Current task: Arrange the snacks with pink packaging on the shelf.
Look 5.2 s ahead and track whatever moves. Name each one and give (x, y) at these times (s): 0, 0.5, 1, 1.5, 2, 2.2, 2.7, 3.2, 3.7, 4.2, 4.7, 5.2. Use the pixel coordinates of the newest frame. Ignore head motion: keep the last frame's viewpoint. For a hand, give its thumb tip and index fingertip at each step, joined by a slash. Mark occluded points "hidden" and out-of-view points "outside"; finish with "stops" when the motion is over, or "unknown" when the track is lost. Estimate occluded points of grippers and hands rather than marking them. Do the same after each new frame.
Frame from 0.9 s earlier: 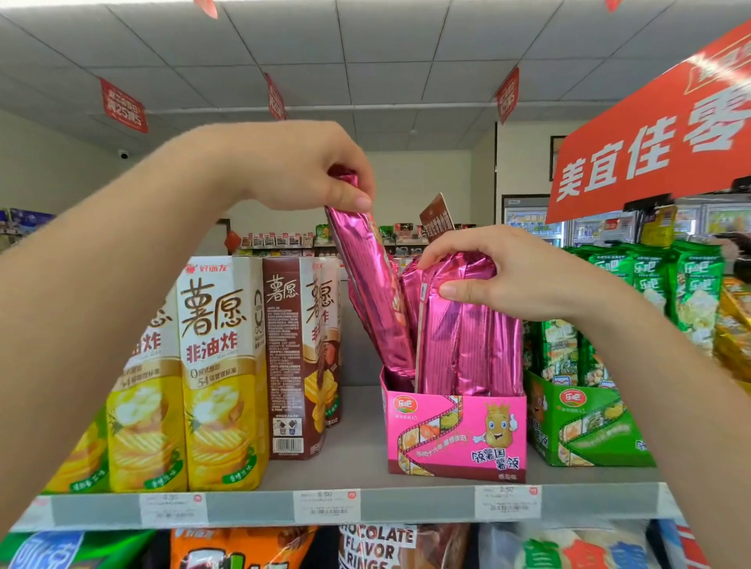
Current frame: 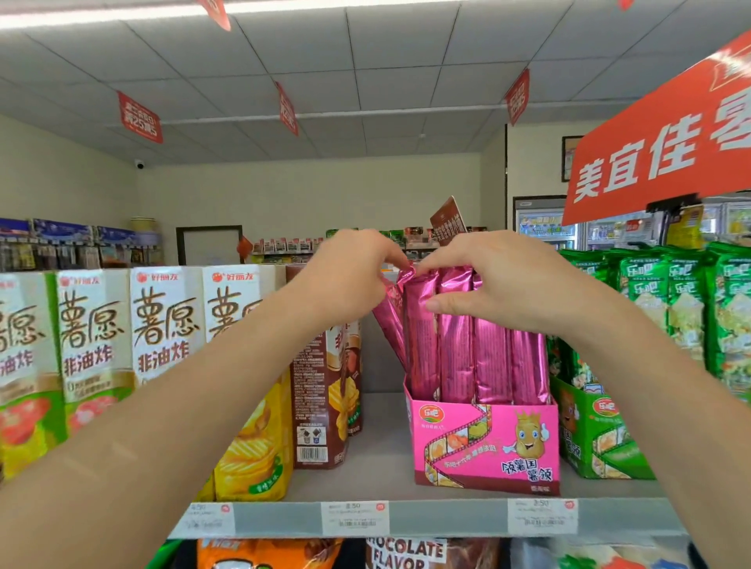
pink display box of snack packets: (481, 401) (481, 401) (481, 401) (481, 397) (455, 395) (458, 391) (447, 390) (450, 395) (462, 398) (456, 397) (453, 393) (474, 396)
green display box of snack packets: (616, 405) (616, 405) (616, 405) (616, 405) (616, 405) (616, 405) (616, 405) (616, 405) (616, 405) (616, 405) (682, 385) (705, 401)
left hand: (377, 274)/(412, 258) (398, 279)/(410, 277) (411, 255)/(437, 265) (448, 259)/(435, 235) (428, 409)/(407, 408) (426, 368)/(381, 361) (413, 384)/(364, 360) (428, 440)/(413, 414) (447, 371)/(416, 289) (458, 305)/(415, 241) (464, 441)/(462, 406) (482, 432)/(479, 402)
right hand: (419, 304)/(406, 265) (425, 301)/(411, 260) (420, 304)/(411, 250) (512, 393)/(531, 365) (468, 444)/(454, 404) (423, 442)/(397, 413) (403, 302)/(392, 265) (441, 306)/(413, 277) (447, 279)/(439, 261) (503, 327)/(535, 247) (618, 416)/(607, 401) (604, 417)/(588, 406)

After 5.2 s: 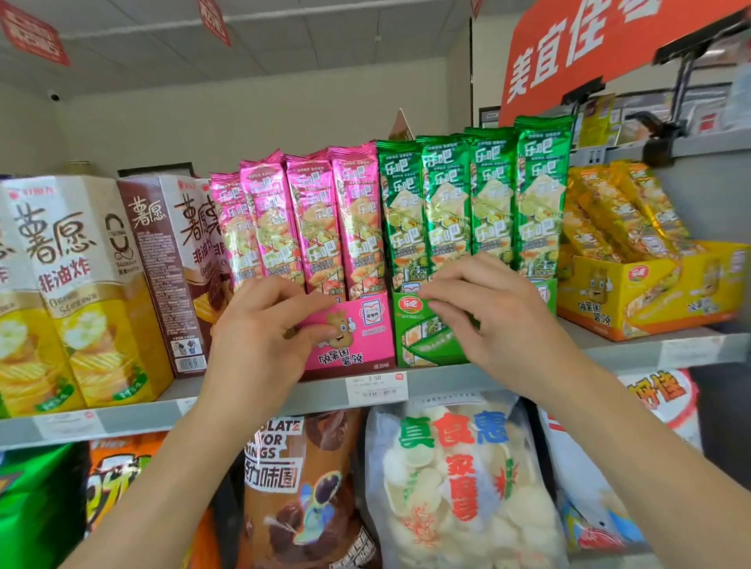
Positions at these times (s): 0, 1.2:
pink display box of snack packets: (315, 293) (347, 291)
green display box of snack packets: (472, 267) (568, 269)
yellow display box of snack packets: (643, 264) (624, 269)
left hand: (328, 326)/(326, 300) (502, 305)/(513, 279)
right hand: (437, 301)/(424, 292) (622, 292)/(603, 261)

